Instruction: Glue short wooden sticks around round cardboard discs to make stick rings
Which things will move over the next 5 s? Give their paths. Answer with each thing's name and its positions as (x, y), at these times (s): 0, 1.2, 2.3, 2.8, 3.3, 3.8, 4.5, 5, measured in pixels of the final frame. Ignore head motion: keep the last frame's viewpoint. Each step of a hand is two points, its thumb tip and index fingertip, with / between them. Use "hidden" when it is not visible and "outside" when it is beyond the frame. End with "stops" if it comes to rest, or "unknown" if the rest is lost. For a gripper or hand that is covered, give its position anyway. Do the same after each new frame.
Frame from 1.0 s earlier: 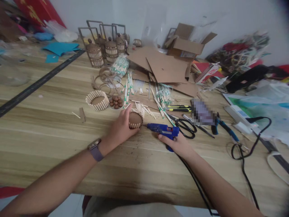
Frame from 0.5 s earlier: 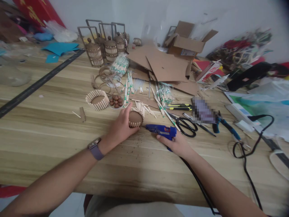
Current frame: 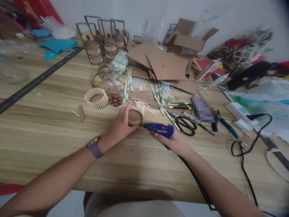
blue hot glue gun: (161, 130) (160, 129) (159, 130) (167, 123) (161, 139) (158, 140) stops
short wooden stick: hidden hidden hidden hidden hidden (154, 115) (151, 114) (142, 124)
right hand: (153, 134)/(150, 131) (153, 134)/(149, 132) (152, 133)/(149, 132) (160, 126)/(159, 129) (160, 146)/(160, 141) (157, 118)/(158, 116) (154, 114)/(152, 115) (146, 124)/(141, 123)

